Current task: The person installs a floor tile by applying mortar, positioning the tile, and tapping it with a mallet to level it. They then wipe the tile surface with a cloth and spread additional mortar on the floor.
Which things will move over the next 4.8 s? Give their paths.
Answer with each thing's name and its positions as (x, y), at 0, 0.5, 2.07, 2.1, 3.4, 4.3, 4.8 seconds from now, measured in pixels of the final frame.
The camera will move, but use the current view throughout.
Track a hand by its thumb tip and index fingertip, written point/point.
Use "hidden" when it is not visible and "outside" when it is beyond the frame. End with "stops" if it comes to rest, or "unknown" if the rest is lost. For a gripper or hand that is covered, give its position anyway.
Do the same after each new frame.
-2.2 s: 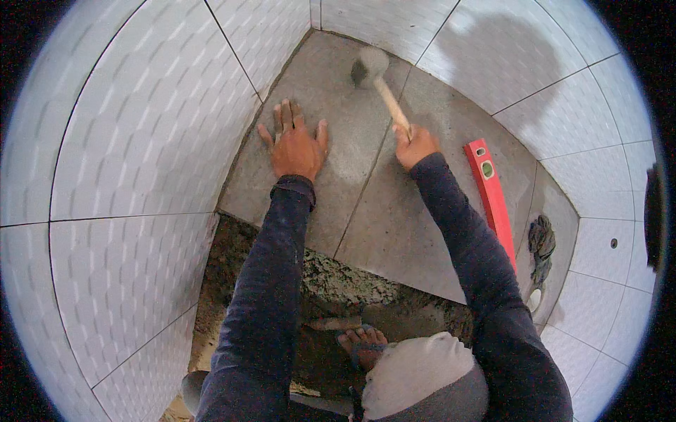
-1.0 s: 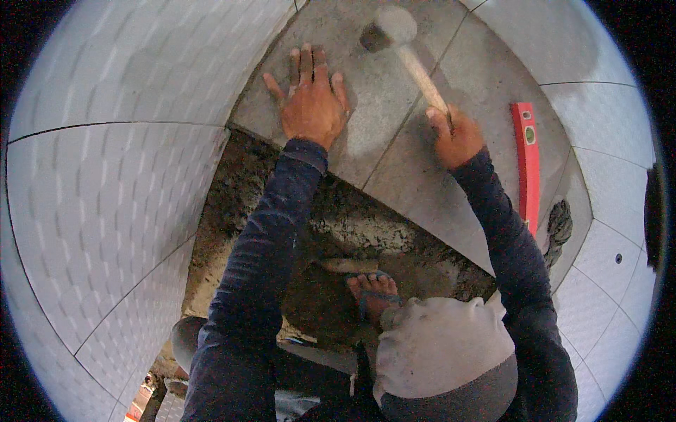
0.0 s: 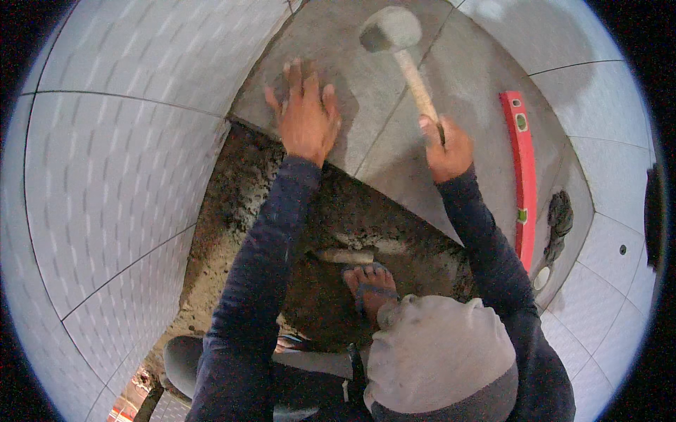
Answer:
rubber mallet with wooden handle: (406, 63) (311, 154) (244, 272) (244, 271) (539, 127) (517, 195) (517, 195)
red spirit level: (525, 190) (522, 188) (437, 80) stops
metal trowel with wooden handle: (317, 254) (317, 254) (312, 249) (310, 250) (293, 271) (288, 272) (280, 214)
left hand: (329, 90)/(309, 68) (352, 172)/(350, 159) (256, 298)/(255, 289) (257, 297)/(256, 288) (247, 387)/(234, 357) outside/(240, 403) outside/(252, 416)
right hand: (421, 121)/(430, 130) (518, 192)/(539, 181) (338, 247)/(331, 229) (335, 248)/(328, 229) (539, 151)/(551, 144) (345, 259)/(337, 247) (339, 257)/(343, 242)

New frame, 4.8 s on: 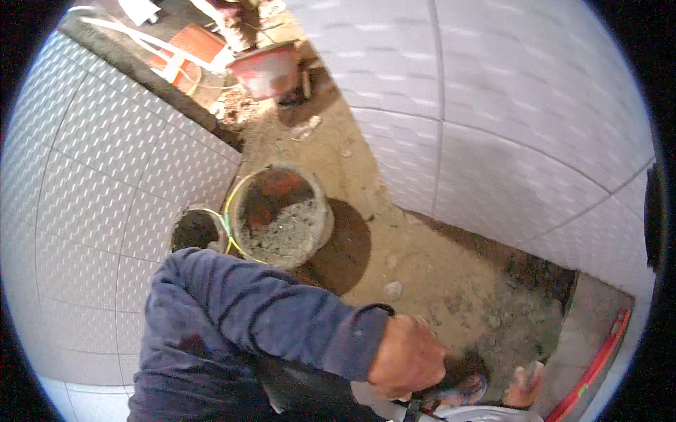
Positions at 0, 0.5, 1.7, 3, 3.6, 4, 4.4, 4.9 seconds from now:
red spirit level: (593, 376) (593, 376) (593, 376) (593, 376) (593, 376) (581, 398) hidden hidden
metal trowel with wooden handle: (544, 323) (570, 306) (564, 296) (533, 400) hidden (585, 403) hidden hidden
left hand: (398, 391)/(436, 369) (375, 400)/(415, 379) (378, 409)/(417, 395) (409, 401)/(436, 378) (396, 324)/(409, 294) (413, 309)/(426, 288) (414, 323)/(429, 303) (398, 307)/(389, 261)
right hand: (503, 368)/(506, 366) (557, 338)/(566, 338) (552, 330)/(563, 323) outside (581, 397)/(588, 397) (564, 412)/(569, 415) unknown

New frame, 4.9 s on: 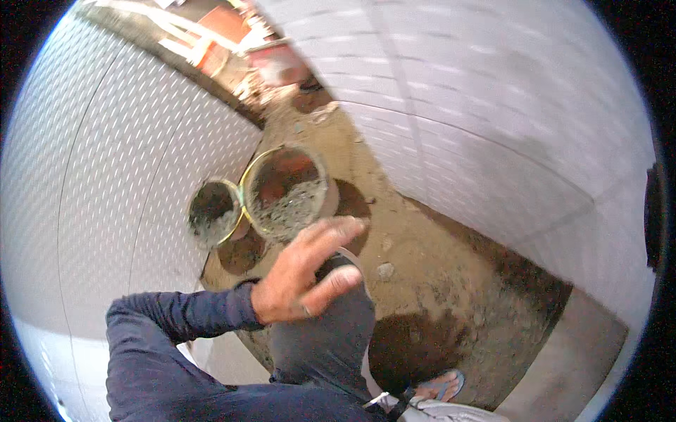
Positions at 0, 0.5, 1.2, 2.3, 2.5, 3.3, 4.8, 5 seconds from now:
metal trowel with wooden handle: hidden hidden outside outside outside (188, 411) (207, 402) (283, 404)
left hand: (354, 277)/(356, 227) (304, 278)/(312, 257) (189, 290)/(194, 289) (239, 166)/(238, 157) (234, 169)/(236, 180) (175, 240)/(185, 228) (160, 282)/(168, 259) (152, 269)/(163, 251)
right hand: (449, 391)/(473, 384) outside/(506, 412) unknown

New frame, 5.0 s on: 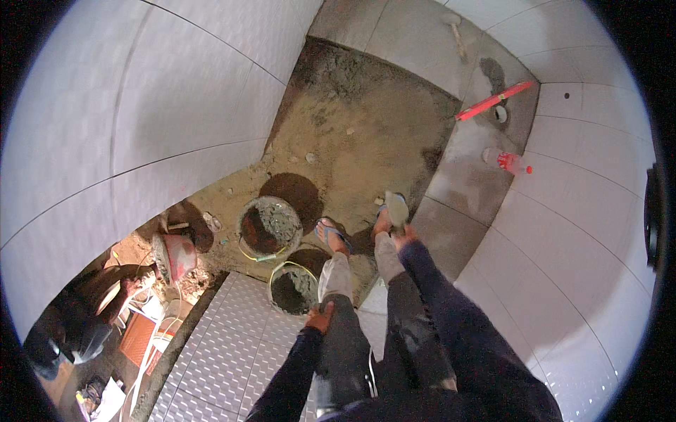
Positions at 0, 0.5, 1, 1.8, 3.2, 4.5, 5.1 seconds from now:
metal trowel with wooden handle: (397, 213) (425, 185) (462, 232) (449, 234) (489, 226) (486, 241) (477, 286)
left hand: (331, 308)/(320, 307) (347, 362)/(342, 351) (327, 364)/(325, 361) unknown
right hand: (392, 233)/(399, 228) (421, 201)/(426, 194) (448, 228)/(455, 216) (440, 238)/(448, 226) (480, 256)/(487, 243) (486, 267)/(495, 256) (462, 309)/(469, 300)

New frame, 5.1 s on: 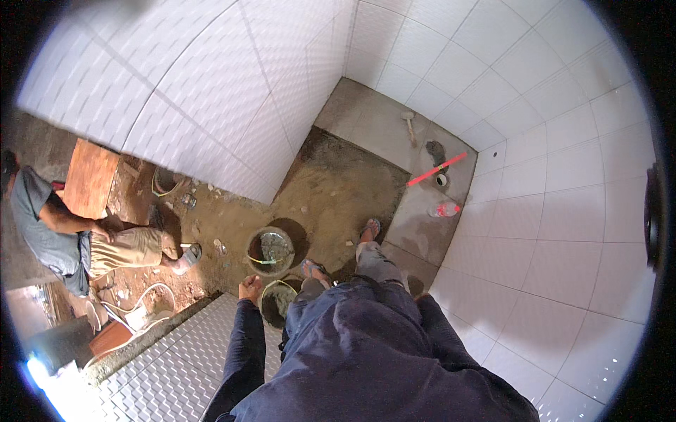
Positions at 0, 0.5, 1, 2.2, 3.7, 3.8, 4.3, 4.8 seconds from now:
metal trowel with wooden handle: (415, 286) (430, 239) (435, 201) (352, 84) (374, 92) (365, 88) (359, 86) (355, 79)
left hand: (257, 278)/(258, 277) (287, 267)/(287, 269) (311, 205)/(304, 206) (348, 100)/(344, 92) stops
right hand: (407, 302)/(413, 299) (428, 253)/(431, 253) (431, 218)/(438, 213) (356, 89)/(359, 87) (380, 96)/(383, 95) (373, 92)/(374, 89) (370, 97)/(369, 92) (360, 87)/(361, 82)

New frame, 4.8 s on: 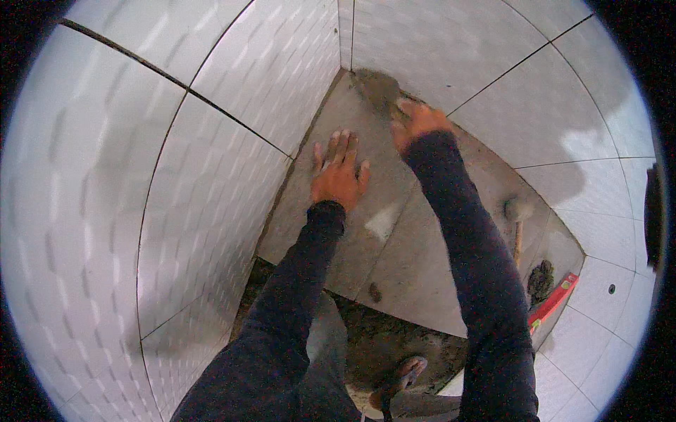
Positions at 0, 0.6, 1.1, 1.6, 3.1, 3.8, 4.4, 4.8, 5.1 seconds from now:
metal trowel with wooden handle: (382, 93) (349, 96) (341, 112) (322, 159) (345, 96) (278, 262) (288, 274) (288, 254) (379, 173)
left hand: (365, 163)/(353, 136) (361, 164)/(348, 138) (362, 166)/(354, 156) (309, 286)/(300, 275) (267, 331)/(254, 319) (279, 341)/(263, 328) (270, 343)/(254, 330) (277, 337)/(262, 325) (332, 228)/(326, 208)
right hand: (401, 128)/(404, 106) (376, 125)/(373, 106) (369, 126)/(362, 108) (354, 173)/(346, 148) (359, 103)/(369, 111) (296, 273)/(307, 267) (326, 278)/(321, 259) (313, 261)/(320, 247) (402, 203)/(411, 183)

